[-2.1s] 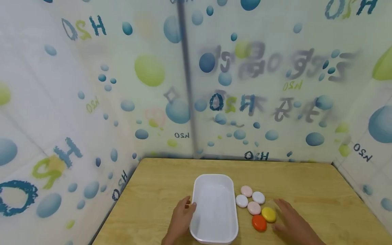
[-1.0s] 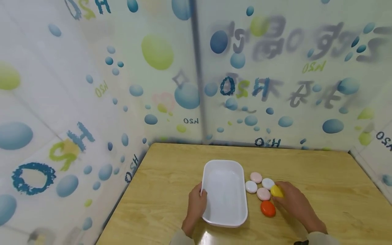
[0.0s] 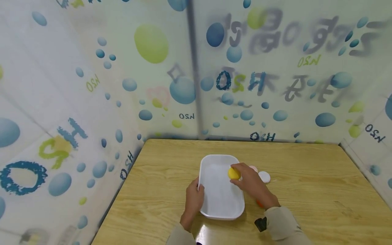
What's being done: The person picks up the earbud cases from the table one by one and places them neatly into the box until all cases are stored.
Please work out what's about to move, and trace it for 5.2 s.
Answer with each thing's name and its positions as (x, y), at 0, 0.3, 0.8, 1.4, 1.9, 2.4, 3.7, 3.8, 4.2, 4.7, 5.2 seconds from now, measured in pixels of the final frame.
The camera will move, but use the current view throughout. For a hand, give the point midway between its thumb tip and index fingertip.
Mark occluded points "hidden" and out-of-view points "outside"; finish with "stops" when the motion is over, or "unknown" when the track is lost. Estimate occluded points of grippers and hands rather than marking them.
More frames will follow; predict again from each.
yellow earbud case: (234, 174) (226, 176) (219, 180) (217, 183) (216, 186) stops
white earbud case: (264, 177) (264, 177) (264, 177) (264, 177) (264, 177) (264, 177) (263, 176) (264, 176) (263, 175) (256, 166) (231, 164)
right hand: (228, 174) (220, 177) (213, 181) (211, 184) (210, 184) (216, 175) (260, 176) (260, 177) (258, 176) (252, 166) (227, 166)

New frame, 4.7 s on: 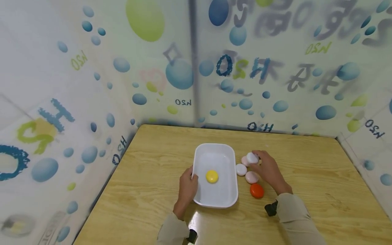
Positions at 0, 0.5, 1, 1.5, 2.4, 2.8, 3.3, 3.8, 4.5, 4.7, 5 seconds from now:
white earbud case: (252, 158) (228, 156) (216, 160) (213, 164) stops
pink earbud case: (252, 177) (252, 177) (252, 177) (252, 177) (252, 177) (252, 177) (252, 177) (249, 169) (214, 177) (212, 181) (211, 184)
right hand: (248, 158) (223, 157) (212, 160) (210, 164) (223, 156) (245, 165) (246, 179) (244, 169) (210, 178) (207, 182) (205, 186)

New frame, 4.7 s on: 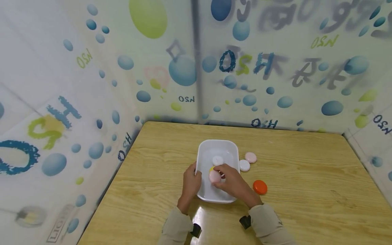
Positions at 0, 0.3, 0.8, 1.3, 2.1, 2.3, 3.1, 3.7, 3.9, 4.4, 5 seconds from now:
pink earbud case: (215, 177) (214, 180) (212, 185) stops
pink earbud case: (251, 157) (251, 157) (251, 157) (251, 157) (251, 157) (251, 157) (250, 155) (237, 149) (229, 152) (222, 162) (226, 167)
right hand: (210, 178) (209, 182) (209, 176) (234, 158) (248, 156) (246, 157) (247, 154) (233, 149) (225, 152) (218, 163) (222, 163)

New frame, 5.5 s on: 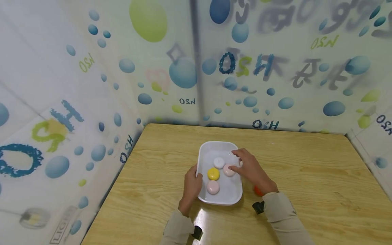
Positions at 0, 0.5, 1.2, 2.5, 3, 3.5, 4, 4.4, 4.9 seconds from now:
orange-red earbud case: (258, 191) (258, 191) (261, 187) (228, 152) (224, 153) stops
right hand: (228, 160) (242, 164) (253, 186) (222, 153) (218, 154) (218, 153) (229, 149) (237, 150) (240, 157)

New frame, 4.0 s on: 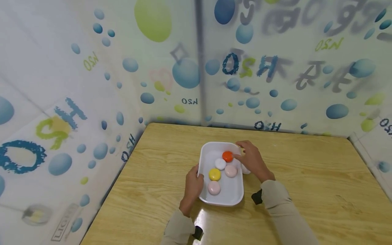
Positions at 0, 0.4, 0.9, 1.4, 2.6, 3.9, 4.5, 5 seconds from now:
white earbud case: (246, 169) (246, 169) (246, 169) (246, 167) (248, 161) (235, 158) (227, 167) (224, 172)
right hand: (231, 150) (239, 151) (242, 158) (238, 166) (243, 161) (229, 158) (220, 167) (218, 174)

